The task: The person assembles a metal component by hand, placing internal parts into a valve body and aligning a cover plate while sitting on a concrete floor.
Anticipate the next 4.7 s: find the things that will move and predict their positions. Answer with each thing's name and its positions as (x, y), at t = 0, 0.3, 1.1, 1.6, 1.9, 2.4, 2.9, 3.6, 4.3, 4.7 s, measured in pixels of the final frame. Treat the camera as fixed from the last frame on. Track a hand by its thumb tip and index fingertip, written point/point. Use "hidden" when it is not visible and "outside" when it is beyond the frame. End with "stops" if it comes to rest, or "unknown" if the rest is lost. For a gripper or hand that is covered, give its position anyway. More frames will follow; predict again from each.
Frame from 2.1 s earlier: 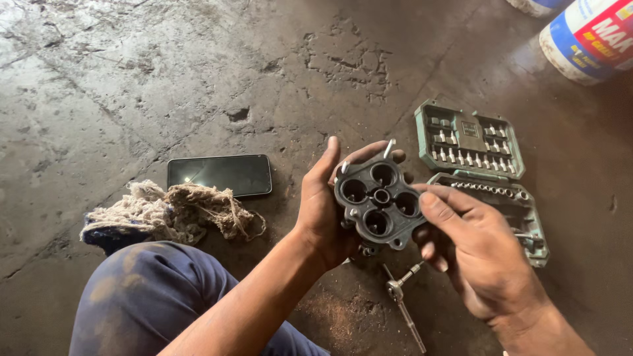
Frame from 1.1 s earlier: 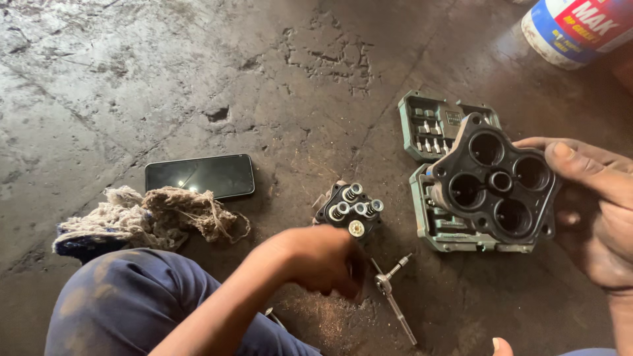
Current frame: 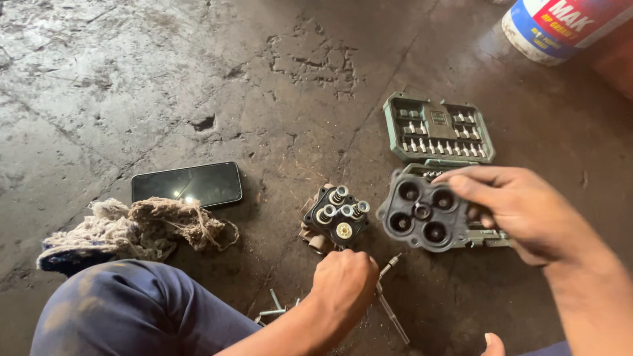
dark four-hole cover plate: (422, 212) (415, 229) (399, 225) stops
small capped spring: (348, 211) (348, 211) (348, 211) (348, 211) (348, 211) (347, 207) (353, 207) (352, 222) stops
left hand: (363, 276)/(358, 278) (319, 285)/(316, 278) (315, 232)/(316, 166) (324, 241)/(335, 156) (328, 244)/(339, 156) (320, 224)/(328, 142) (324, 223)/(325, 140) (323, 223)/(325, 143) (309, 225)/(324, 153) (319, 230)/(338, 159)
right hand: (453, 182)/(441, 183) (429, 204)/(425, 203) (381, 225)/(402, 183) (331, 252)/(381, 173) (331, 245)/(382, 170) (342, 228)/(354, 194) (348, 222)/(354, 199) (350, 238)/(352, 214) (343, 247)/(377, 166) (329, 237)/(370, 164)

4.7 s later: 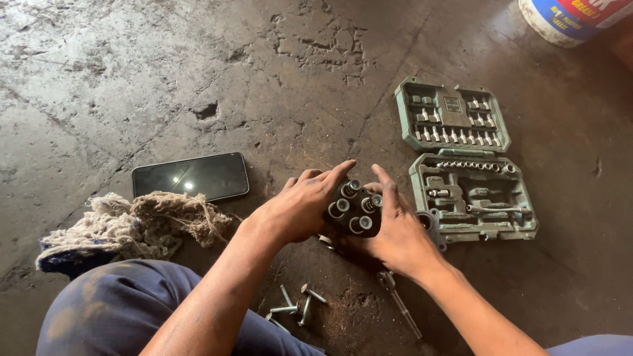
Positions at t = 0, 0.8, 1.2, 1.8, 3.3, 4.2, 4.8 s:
black plate with springs: (354, 208) (355, 207) (355, 199) (376, 161) (470, 184) (470, 198) (500, 210)
small capped spring: (362, 223) (365, 223) (365, 214) (386, 173) (465, 194) (464, 209) (494, 220)
left hand: (330, 232)/(351, 157) (338, 232)/(352, 153) (339, 224)/(348, 141) (331, 210)/(314, 123) (330, 207)/(307, 128) (324, 216)/(302, 136) (311, 194)/(314, 164)
right hand: (341, 240)/(384, 163) (343, 236)/(380, 161) (346, 229)/(384, 150) (363, 189)/(407, 118) (438, 196)/(502, 171) (433, 207)/(502, 187) (350, 239)/(403, 164)

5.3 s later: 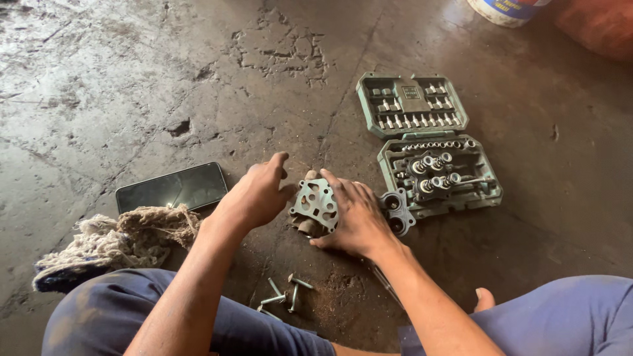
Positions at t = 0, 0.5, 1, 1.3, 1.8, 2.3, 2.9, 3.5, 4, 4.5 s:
metal valve body: (316, 205) (293, 189) (287, 175) (287, 180) (301, 185) (300, 184) (289, 177) (308, 172) (332, 173) (334, 173)
left hand: (295, 189)/(283, 156) (271, 136)/(304, 171) (265, 127)/(298, 144) (271, 132)/(306, 149) (282, 133)/(323, 158) (279, 133)/(321, 155) (272, 134)/(307, 155) (268, 130)/(307, 158) (308, 163)/(311, 153) (314, 175)/(314, 155)
right hand: (313, 250)/(326, 165) (288, 216)/(328, 165) (318, 195)/(308, 156) (319, 191)/(312, 151) (335, 176)/(326, 142) (331, 181)/(324, 148) (307, 205)/(305, 154) (296, 195)/(303, 163) (348, 180)/(340, 170) (346, 177)/(337, 166)

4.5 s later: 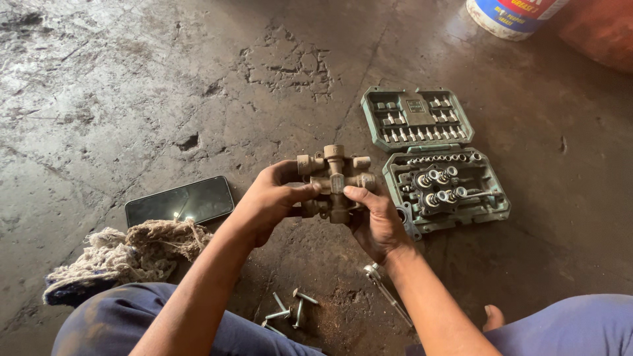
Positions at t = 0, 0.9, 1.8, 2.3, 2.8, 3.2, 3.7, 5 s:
metal valve body: (336, 184) (333, 177) (334, 184) (332, 189) (340, 177) (343, 165) (332, 173) (351, 195)
left hand: (316, 185)/(317, 166) (310, 189)/(314, 163) (303, 173)/(311, 160) (296, 175)/(314, 163) (313, 187)/(335, 176) (316, 183)/(305, 139) (308, 200)/(308, 126) (336, 195)/(326, 151)
right hand: (348, 188)/(339, 176) (339, 192)/(334, 180) (333, 192)/(342, 168) (325, 199)/(337, 173) (344, 185)/(349, 165) (372, 176)/(362, 166) (355, 182)/(352, 172) (390, 153)/(385, 142)

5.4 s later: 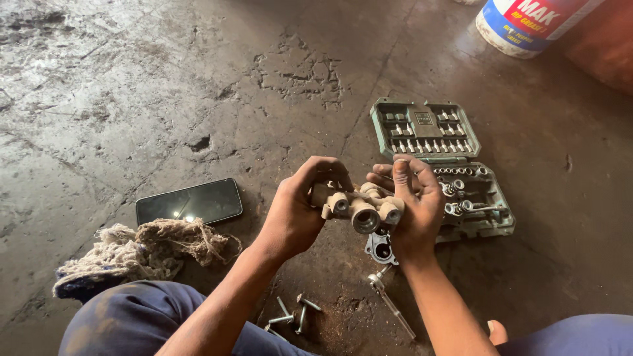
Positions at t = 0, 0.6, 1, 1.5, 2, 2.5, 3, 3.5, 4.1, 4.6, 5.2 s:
metal valve body: (358, 205) (345, 197) (333, 194) (333, 195) (332, 196) (332, 195) (330, 195) (342, 206) (353, 216) (354, 215) (371, 229)
left hand: (347, 201)/(343, 170) (344, 202)/(344, 182) (331, 198)/(335, 182) (316, 203)/(333, 179) (321, 205)/(331, 179) (309, 206)/(333, 181) (337, 196)/(337, 185) (340, 201)/(335, 189) (336, 205)/(334, 197) (336, 203)/(334, 195) (363, 217)/(374, 183)
right hand: (403, 165)/(392, 159) (407, 149)/(397, 151) (397, 144)/(390, 141) (396, 147)/(387, 144) (393, 149)/(383, 150) (391, 151)/(381, 151) (390, 151)/(380, 152) (397, 166)/(381, 171) (396, 181)/(376, 183) (396, 180)/(376, 183) (362, 190)/(338, 195)

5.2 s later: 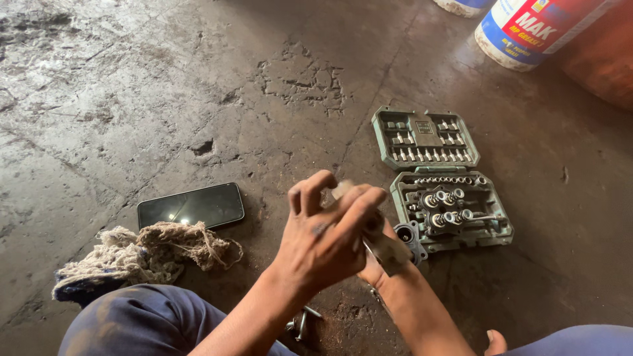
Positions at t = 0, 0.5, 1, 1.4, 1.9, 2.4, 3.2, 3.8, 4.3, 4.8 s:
metal valve body: (373, 235) (387, 249) (388, 252) (385, 249) (389, 243) (347, 201) (345, 202) (341, 204) (337, 199) (327, 190)
ratchet wrench: (377, 297) (377, 297) (377, 297) (377, 297) (377, 297) (377, 297) (377, 297) (368, 298) (382, 322) (374, 312)
left hand: (366, 224)/(378, 190) (373, 259)/(405, 217) (377, 255)/(408, 222) (375, 254)/(404, 219) (370, 272)/(404, 215) (353, 219)/(350, 186) (344, 212)/(342, 187) (342, 218)/(339, 192) (344, 213)/(330, 188) (339, 202)/(317, 183)
right hand: (364, 197)/(339, 202) (359, 196)/(337, 200) (358, 198)/(339, 202) (357, 201)/(339, 205) (357, 208)/(343, 212) (303, 285)/(309, 286) (412, 308)/(419, 306) (362, 295)/(374, 284) (378, 275)/(375, 299) (371, 286)/(363, 297)

